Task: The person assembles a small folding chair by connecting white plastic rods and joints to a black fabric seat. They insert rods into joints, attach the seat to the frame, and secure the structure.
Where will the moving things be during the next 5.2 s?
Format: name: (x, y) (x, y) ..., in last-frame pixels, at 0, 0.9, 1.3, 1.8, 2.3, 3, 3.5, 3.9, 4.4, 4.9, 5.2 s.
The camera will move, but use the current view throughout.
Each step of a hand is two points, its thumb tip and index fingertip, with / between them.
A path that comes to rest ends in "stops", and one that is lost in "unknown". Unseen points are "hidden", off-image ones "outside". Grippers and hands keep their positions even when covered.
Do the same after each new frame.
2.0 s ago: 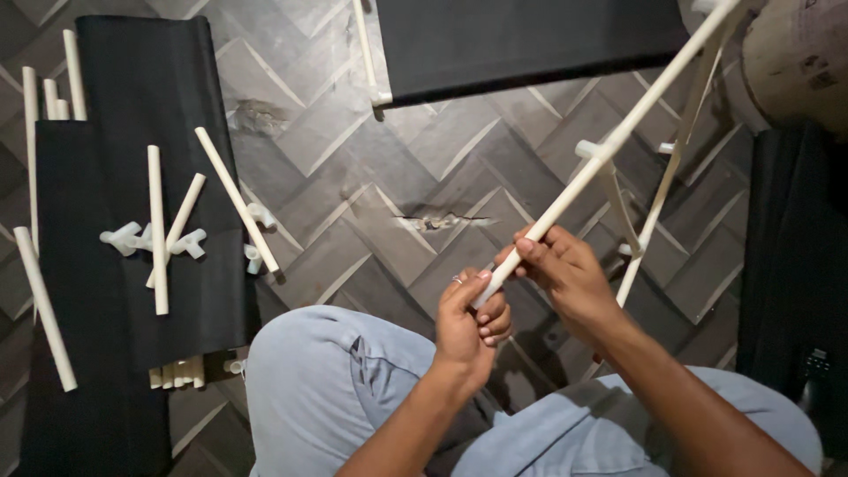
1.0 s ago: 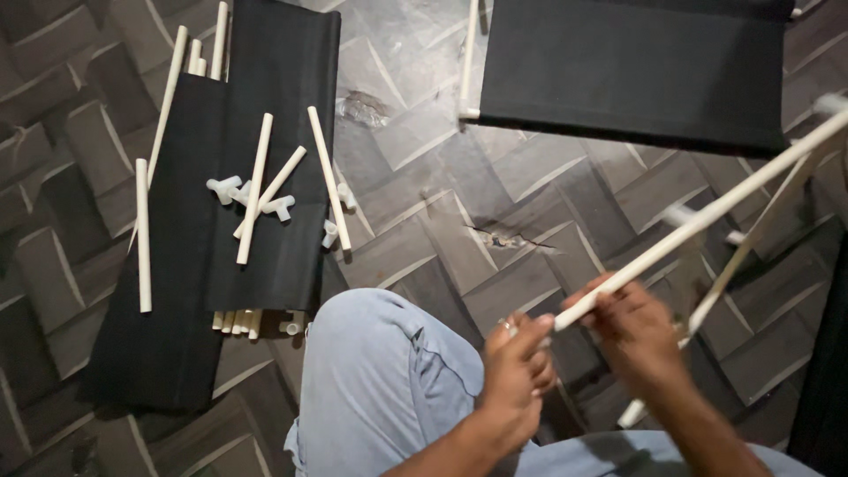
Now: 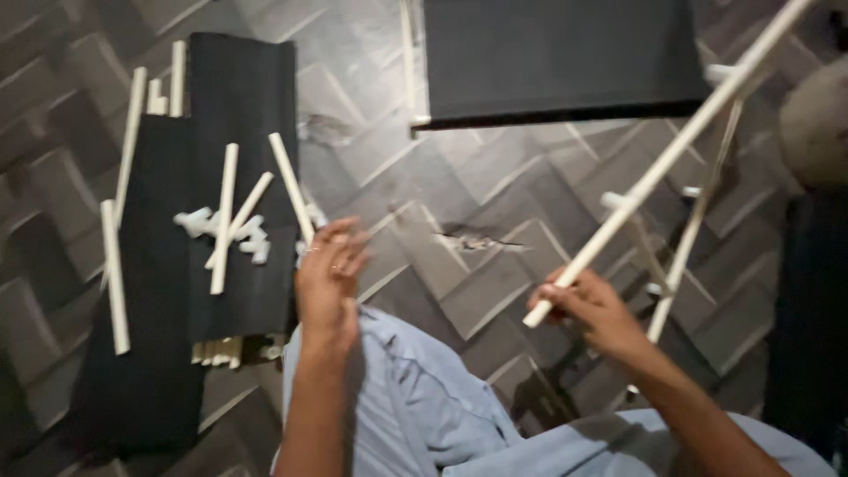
white rod frame with black fabric seat: (596, 73) (587, 88) (588, 91) (541, 84) (537, 89) (551, 95) (549, 91) (542, 87) (542, 91) (536, 96) (574, 92)
white plastic rod: (576, 268) (533, 305) (538, 310) (533, 358) (547, 323) (524, 314) (524, 324) (550, 361) (538, 342) (538, 331) (545, 336)
white plastic rod: (651, 342) (651, 342) (651, 342) (651, 342) (651, 342) (651, 342) (651, 342) (651, 342) (651, 342) (568, 337) (580, 339)
white plastic rod: (645, 252) hidden hidden hidden hidden hidden (628, 226) (629, 281) (584, 196) (564, 198) (564, 198)
white plastic rod: (680, 143) (646, 199) (652, 197) (644, 189) (645, 185) (706, 159) (559, 147) stops
white plastic rod: (685, 242) (685, 242) (685, 242) (685, 242) (685, 242) (685, 242) (685, 242) (685, 242) (685, 242) (685, 242) (671, 232)
white plastic connector: (660, 290) (660, 290) (660, 290) (660, 290) (660, 290) (660, 290) (660, 290) (660, 290) (660, 290) (660, 290) (609, 280)
white plastic connector: (619, 205) (570, 265) (575, 265) (582, 269) (586, 264) (646, 232) (488, 215) stops
left hand: (337, 243)/(341, 228) (562, 284)/(560, 291) (573, 279)/(567, 291) (564, 278)/(555, 317) (577, 297)/(558, 310) (540, 268)/(548, 280) (556, 296)/(549, 291) (585, 335)/(577, 329) (578, 315)/(566, 319) (564, 307)/(580, 304) (581, 308)/(597, 311)
right hand: (554, 289)/(547, 291) (572, 263)/(548, 259) (572, 259)/(551, 255) (579, 254)/(556, 262) (589, 249)/(561, 257) (651, 230)/(623, 221) (628, 233)/(624, 221) (660, 258)/(657, 230) (595, 263)/(606, 260) (629, 240)/(624, 252) (595, 257)/(589, 264)

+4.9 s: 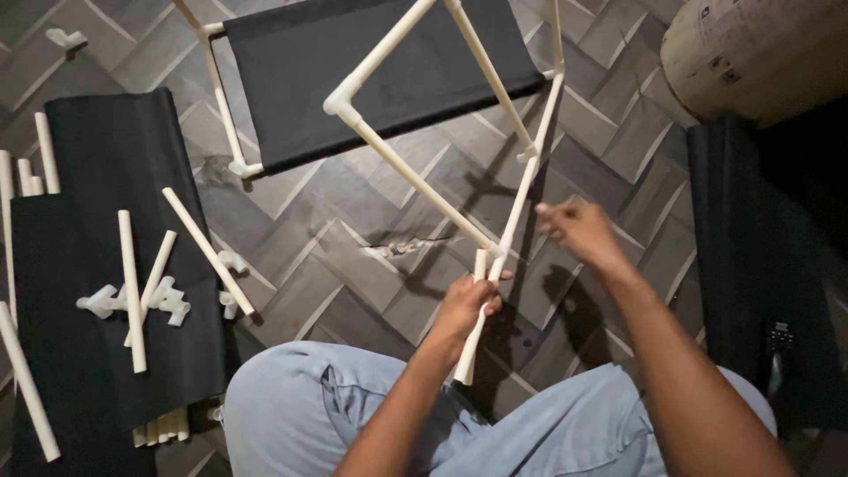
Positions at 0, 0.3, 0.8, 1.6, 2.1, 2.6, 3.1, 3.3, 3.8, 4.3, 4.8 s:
white rod frame with black fabric seat: (424, 86) (459, 75) (448, 59) (402, 72) stops
white plastic rod: (476, 315) (480, 319) (502, 327) (482, 327) (485, 305) (500, 324) (494, 348) (480, 304) (453, 325) (384, 280) (150, 308)
white plastic rod: (478, 321) (485, 321) (512, 332) (492, 332) (497, 323) (508, 329) (497, 344) (459, 321) (457, 333) (382, 302) (158, 332)
white plastic rod: (421, 183) (421, 183) (421, 183) (420, 211) (411, 206) (436, 227) (425, 226) (437, 205) (472, 173) (404, 260) (370, 285)
white plastic rod: (521, 203) (540, 197) (555, 196) (500, 226) stops
white plastic connector: (501, 253) (512, 253) (527, 262) (521, 263) (520, 255) (523, 262) (525, 261) (516, 259) (585, 217) hidden hidden
left hand: (493, 285)/(509, 278) (507, 283)/(522, 281) (528, 280)/(528, 290) (512, 280)/(525, 290) (518, 292)/(509, 304) (529, 290)/(526, 307) (513, 296)/(523, 318) (506, 303)/(488, 288) (480, 297)/(493, 304) (369, 254)/(366, 247) (162, 292)/(158, 281)
right hand: (537, 206)/(539, 218) (511, 229)/(509, 237) (533, 217)/(531, 234) (512, 223)/(500, 232) (498, 247)/(491, 244) (496, 257)/(496, 251) (494, 261)/(493, 259) (485, 253)/(486, 252) (545, 224)/(542, 215) (496, 289)/(490, 272) (470, 307)/(464, 289)

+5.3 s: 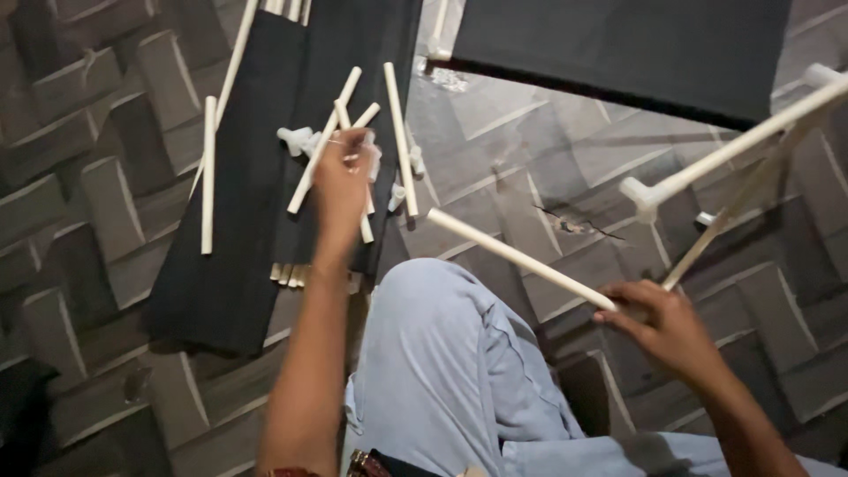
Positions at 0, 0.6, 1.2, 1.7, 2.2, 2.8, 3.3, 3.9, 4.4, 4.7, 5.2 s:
white plastic rod: (522, 260) (561, 282) (567, 281) (562, 250) (405, 158) (313, 146) stops
white plastic rod: (735, 146) (735, 146) (735, 146) (735, 146) (735, 146) (735, 146) (735, 146) (735, 146) (735, 146) (765, 149) (794, 210)
white plastic connector: hidden (706, 294) (717, 318) (727, 291) (611, 308) (546, 277) (442, 211) (369, 138) stops
white plastic connector: (641, 197) (641, 197) (641, 197) (641, 197) (641, 197) (641, 197) (641, 197) (641, 197) (641, 197) (661, 212) (710, 283)
left hand: (368, 147)/(365, 133) (652, 305)/(657, 289) (660, 320)/(647, 296) (605, 276)/(629, 263) (420, 245)/(421, 232) (389, 224)/(407, 204) (438, 203)/(437, 185) (375, 150)/(364, 129) (465, 119)/(464, 111) (677, 216)/(668, 179) (681, 294)/(688, 268)
right hand: (599, 317)/(602, 292) (682, 314)/(690, 266) (712, 326)/(719, 310) (725, 306)/(718, 287) (607, 328)/(598, 310) (547, 298)/(535, 273) (514, 293)/(513, 255) (618, 310)/(620, 279) (665, 297)/(665, 271) (680, 294)/(674, 274) (735, 254)/(707, 234)

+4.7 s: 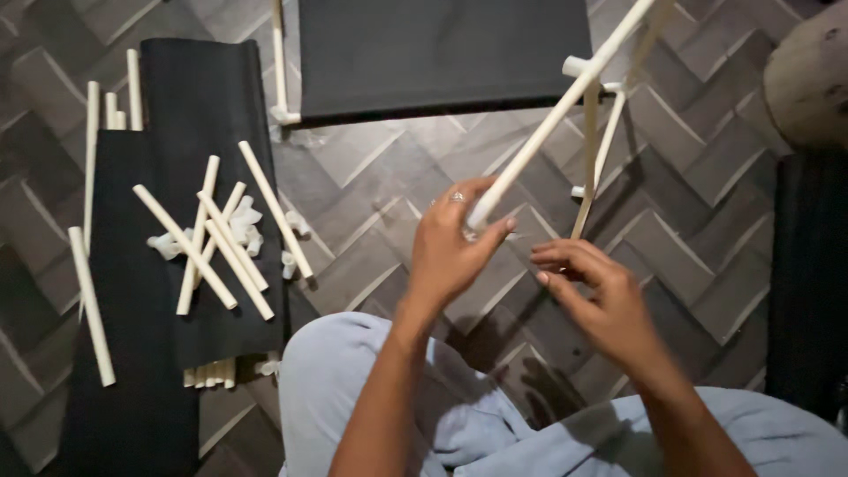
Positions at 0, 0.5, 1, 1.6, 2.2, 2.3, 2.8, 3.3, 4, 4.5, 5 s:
white rod frame with black fabric seat: (484, 56) (492, 67) (499, 69) (518, 74) (517, 75) (517, 74) (517, 74) (525, 80) (501, 86) (503, 78) (519, 71)
white plastic rod: (534, 143) (587, 182) (583, 191) (588, 193) (568, 203) (562, 208) (589, 187) (602, 183) (527, 184) (504, 213) (545, 270)
white plastic rod: (576, 232) (576, 232) (576, 232) (576, 232) (576, 232) (576, 232) (576, 232) (572, 253) (566, 277) (606, 333) (606, 333)
white plastic connector: (473, 223) (535, 270) (529, 285) (523, 272) (490, 284) (483, 285) (520, 268) (458, 248) (476, 273) (467, 270) (509, 291)
left hand: (509, 213)/(493, 182) (543, 278)/(530, 257) (548, 285)/(518, 252) (509, 263)/(509, 241) (485, 247)/(496, 250) (480, 238)/(498, 251) (532, 281)/(518, 250) (447, 230)/(462, 232) (476, 240)/(479, 236) (437, 230)/(481, 192) (545, 292)/(547, 267)
right hand: (545, 277)/(537, 260) (573, 228)/(552, 215) (544, 239)/(533, 233) (551, 238)/(540, 229) (525, 249)/(518, 239) (519, 252)/(514, 243) (552, 231)/(541, 221) (573, 221)/(554, 216) (550, 292)/(566, 289) (584, 212)/(594, 183) (600, 245)/(598, 225)

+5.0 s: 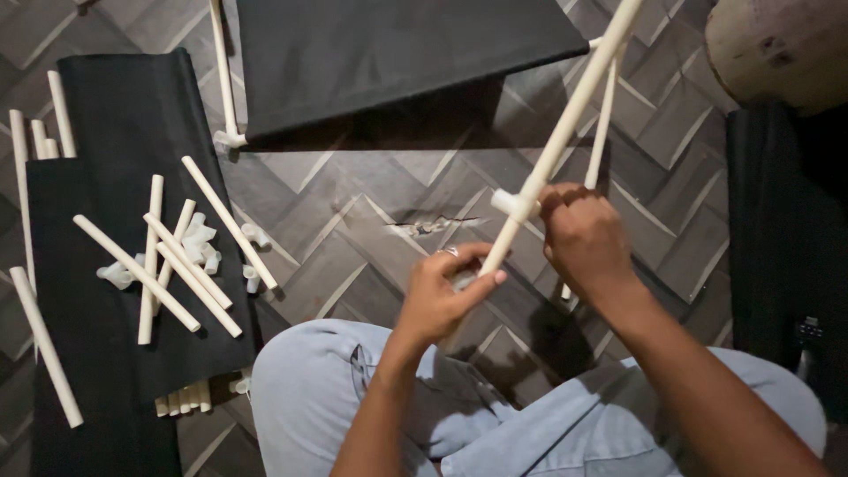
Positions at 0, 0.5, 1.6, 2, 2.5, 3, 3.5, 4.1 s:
white rod frame with black fabric seat: (450, 60) (460, 57) (458, 71) (452, 84) (430, 87) (417, 107) (417, 107) (438, 90)
white plastic rod: (497, 256) (510, 260) (495, 265) (488, 340) (428, 265) (235, 264) (185, 235) (185, 235)
white plastic connector: (464, 281) hidden hidden (473, 347) (416, 274) (291, 270) (169, 267) (169, 267)
left hand: (499, 277)/(499, 252) (521, 267)/(523, 251) (504, 264)/(495, 244) (492, 297)/(515, 311) (411, 233)/(410, 218) (246, 253)/(232, 225) (171, 256)/(154, 244) (404, 212)/(407, 202)
right hand: (549, 225)/(543, 205) (519, 211)/(515, 226) (502, 208)/(502, 231) (640, 138)/(616, 177) (554, 216)/(599, 204) (492, 295)/(520, 283) (490, 288)/(510, 278) (601, 220)/(613, 208)

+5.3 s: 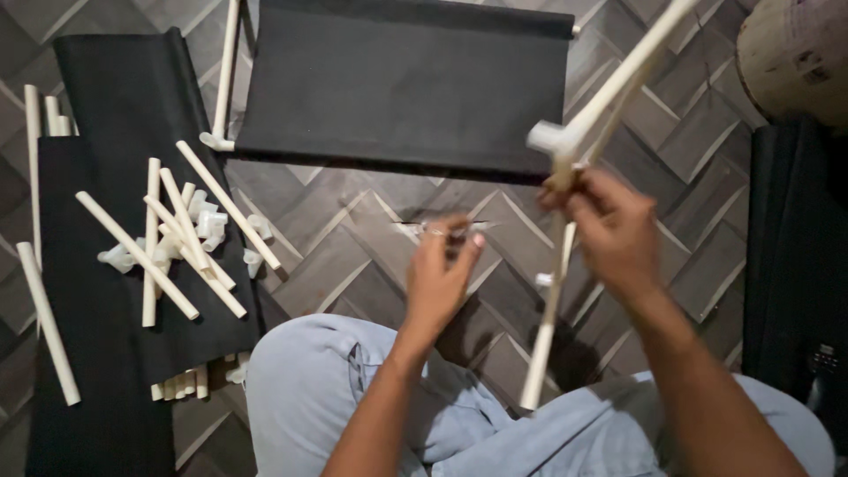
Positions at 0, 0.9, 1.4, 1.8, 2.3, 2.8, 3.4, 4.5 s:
white rod frame with black fabric seat: (450, 99) (471, 70) (464, 65) (459, 61) (441, 58) (432, 51) (431, 64) (476, 92)
white plastic rod: (542, 347) (516, 302) (522, 279) (528, 279) (496, 307) (505, 304) (522, 352) (425, 182)
left hand: (483, 239)/(469, 220) (539, 278)/(550, 260) (536, 253)/(530, 288) (542, 260)/(540, 277) (519, 257)/(521, 275) (513, 252)/(517, 276) (525, 281)/(533, 311) (452, 172)/(436, 134)
right hand: (570, 197)/(554, 182) (562, 198)/(552, 213) (562, 193)/(548, 210) (561, 190)/(551, 208) (534, 203)/(524, 216) (492, 232)/(517, 235) (555, 200)/(549, 212) (571, 249)/(555, 245)

